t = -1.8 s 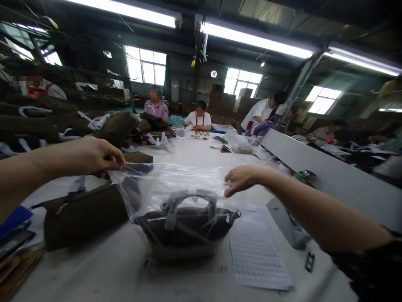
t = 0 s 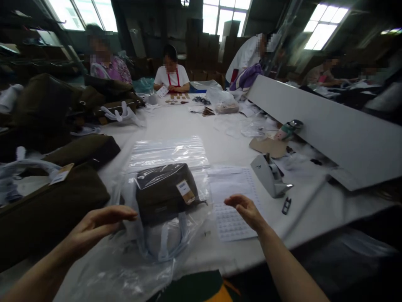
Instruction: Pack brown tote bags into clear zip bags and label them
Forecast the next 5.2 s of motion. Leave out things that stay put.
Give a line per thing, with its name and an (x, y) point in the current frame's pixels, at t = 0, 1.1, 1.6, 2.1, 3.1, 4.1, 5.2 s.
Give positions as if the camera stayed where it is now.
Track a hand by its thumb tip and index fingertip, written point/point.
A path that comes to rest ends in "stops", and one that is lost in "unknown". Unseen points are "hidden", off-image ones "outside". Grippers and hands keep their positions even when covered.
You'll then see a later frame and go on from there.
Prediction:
left hand: (125, 223)/(136, 215) (227, 195)/(225, 195) (232, 195)/(235, 194) (229, 195)/(231, 196) (240, 202)/(237, 198) unknown
right hand: (234, 209)/(229, 201) (239, 201)/(237, 198) (236, 198)/(235, 195) (237, 200)/(238, 200) (239, 201)/(238, 202) (244, 203)/(241, 205) (248, 202)/(243, 205)

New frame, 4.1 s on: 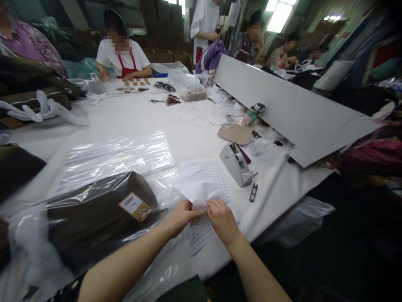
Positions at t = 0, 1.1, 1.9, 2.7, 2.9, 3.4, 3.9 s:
brown tote bag: (97, 218) (97, 218) (97, 218) (94, 232) (104, 225) (110, 226) (108, 223)
clear zip bag: (95, 235) (95, 235) (95, 235) (74, 275) (90, 257) (96, 253) (102, 248)
white sheet of labels: (201, 200) (201, 203) (196, 191) stops
small white label sticker: hidden (208, 206) (130, 234) (49, 238) (26, 240) outside (12, 223)
right hand: (208, 207)/(206, 209) (212, 205)/(208, 208) (149, 232)/(144, 219) outside (47, 203)/(66, 200) outside (19, 219)/(24, 219)

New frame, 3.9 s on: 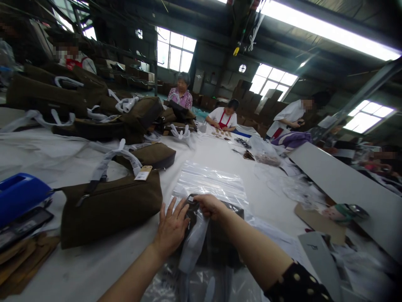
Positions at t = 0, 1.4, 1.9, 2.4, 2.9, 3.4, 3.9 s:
brown tote bag: (207, 233) (199, 202) (224, 211) (233, 241) (227, 241) (228, 204) (221, 224)
clear zip bag: (206, 253) (195, 203) (223, 194) (230, 224) (223, 218) (218, 210) (204, 248)
left hand: (187, 218)/(190, 205) (154, 244)/(149, 244) (193, 225)/(190, 199) (204, 185)/(198, 191) (194, 161)/(191, 165) (187, 219)/(182, 221) (156, 299)/(162, 301)
right hand: (194, 199)/(196, 201) (155, 246)/(156, 247) unknown

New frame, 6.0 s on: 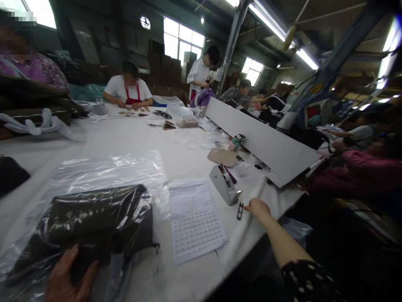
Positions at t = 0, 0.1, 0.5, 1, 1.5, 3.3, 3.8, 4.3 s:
brown tote bag: hidden hidden (83, 230) (94, 226) (86, 235) hidden hidden (75, 245)
clear zip bag: hidden hidden (85, 268) (94, 259) (87, 258) hidden hidden (70, 267)
piece of clear tape: (242, 204) (237, 199) (47, 283) hidden hidden hidden hidden hidden
piece of clear tape: hidden hidden hidden hidden hidden (239, 193) (243, 192) (226, 193)
right hand: (241, 205)/(249, 208) (233, 202)/(238, 206) (54, 283)/(73, 266) (151, 240)/(127, 253) (134, 261)/(131, 262) (240, 187)/(242, 184) (243, 186)/(243, 184) (222, 195)/(226, 200)

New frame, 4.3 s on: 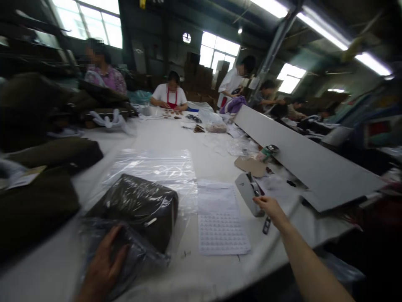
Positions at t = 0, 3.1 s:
brown tote bag: (35, 210) outside
left hand: (123, 249)/(117, 229) outside
right hand: (251, 200)/(254, 205) (163, 202)/(168, 187)

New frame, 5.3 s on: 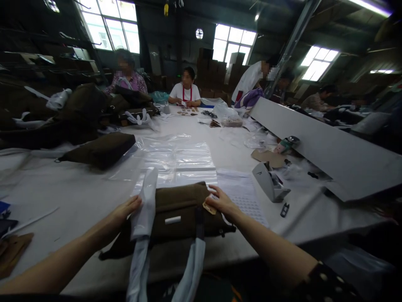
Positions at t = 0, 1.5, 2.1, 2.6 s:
brown tote bag: (173, 216) (177, 212) (177, 210) (173, 203)
left hand: (141, 197)/(147, 194) (178, 206)/(175, 188) (155, 188)/(156, 193) (141, 181)/(144, 177)
right hand: (205, 201)/(208, 187) (181, 203)/(178, 187) (183, 200)/(180, 186) (187, 189)/(184, 180)

